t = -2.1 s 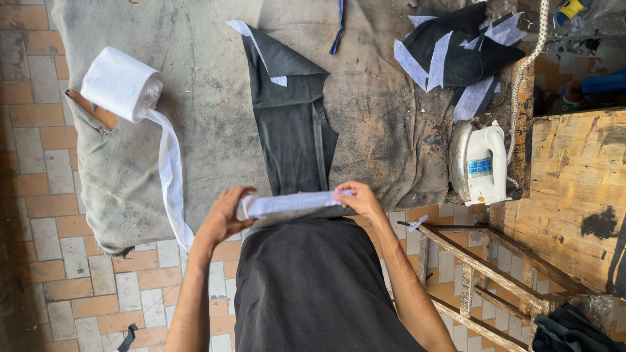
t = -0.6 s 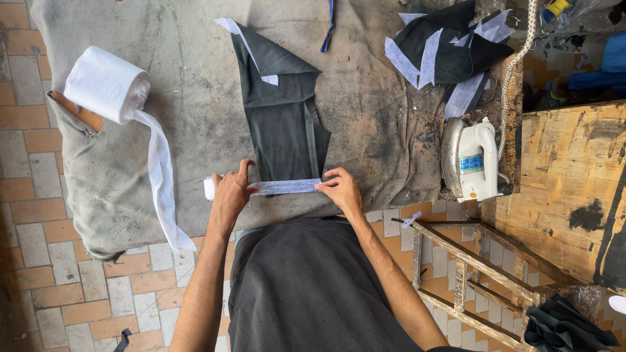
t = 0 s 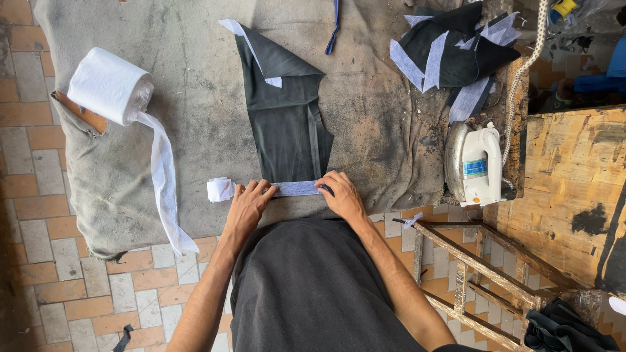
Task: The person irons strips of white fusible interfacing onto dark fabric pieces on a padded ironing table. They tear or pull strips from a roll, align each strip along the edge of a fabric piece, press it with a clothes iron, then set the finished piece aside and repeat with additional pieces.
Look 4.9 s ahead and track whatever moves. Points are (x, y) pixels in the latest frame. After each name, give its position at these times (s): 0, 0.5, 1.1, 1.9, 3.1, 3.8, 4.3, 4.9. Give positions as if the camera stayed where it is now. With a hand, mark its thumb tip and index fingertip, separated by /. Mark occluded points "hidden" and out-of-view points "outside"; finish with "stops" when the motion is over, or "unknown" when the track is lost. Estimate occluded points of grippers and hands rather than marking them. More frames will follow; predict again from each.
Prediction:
white clothes iron: (475, 165) (475, 165) (475, 165) (475, 165) (335, 189) (327, 190) stops
left hand: (261, 197)/(275, 186) (256, 193)/(247, 174) (252, 196)/(253, 182) (256, 204)/(280, 185) (256, 199)/(267, 178) (265, 201)/(263, 186) (268, 213)/(267, 195) (263, 208)/(262, 192)
right hand: (317, 188)/(317, 184) (321, 191)/(319, 183) (321, 191)/(318, 183) (318, 181)/(326, 168) (333, 200)/(345, 185) (317, 205)/(330, 196) (312, 209)/(326, 199) (310, 203)/(323, 190)

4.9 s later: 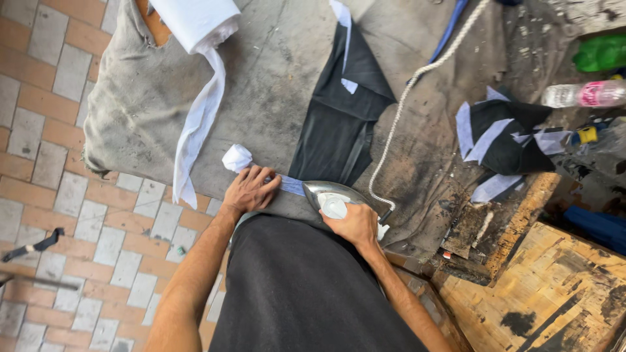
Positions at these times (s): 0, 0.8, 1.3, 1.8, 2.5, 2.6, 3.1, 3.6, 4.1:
small roll of white interfacing strip: (237, 158) (237, 158) (236, 153) (238, 157) (243, 173) (239, 167) (215, 132) stops
white clothes iron: (342, 206) (322, 198) (319, 192) (322, 196) (327, 196) (327, 197) (328, 199) (353, 216) (413, 228)
left hand: (272, 192)/(279, 177) (266, 183)/(272, 169) (265, 169)/(271, 155) (271, 173)/(269, 168) (284, 180)/(271, 182) (283, 180)/(269, 188) (283, 151)/(305, 137) (286, 158)/(310, 138) (297, 197)/(303, 185)
right hand: (324, 212)/(339, 206) (307, 201)/(325, 194) (306, 202)/(326, 194) (303, 203)/(317, 197) (302, 209)/(316, 204) (302, 208)/(316, 204) (301, 203)/(315, 200) (341, 230)/(350, 218) (402, 213)/(412, 223)

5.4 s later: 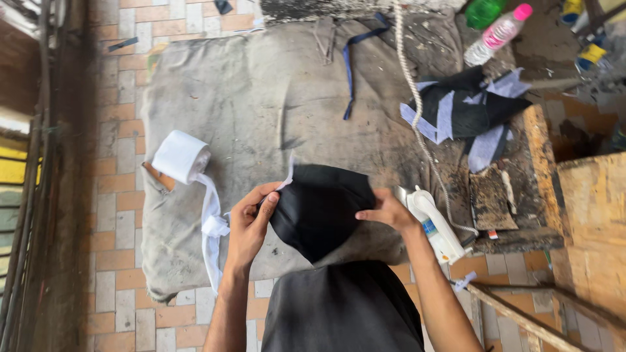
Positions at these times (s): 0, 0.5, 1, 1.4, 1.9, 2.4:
long dark fabric piece: (319, 207) (330, 214) (331, 202) (319, 169) (307, 193) (307, 193)
white clothes iron: (431, 225) (431, 225) (431, 225) (431, 225) (429, 223) (401, 206)
left hand: (276, 196)/(286, 187) (284, 209)/(286, 199) (272, 181)/(272, 174) (239, 192)/(236, 184) (317, 223)/(320, 202) (314, 231)/(317, 209)
right hand: (357, 218)/(350, 200) (366, 221)/(363, 202) (364, 207)/(365, 184) (361, 210)/(356, 193) (420, 210)/(438, 209) (399, 188)/(403, 205)

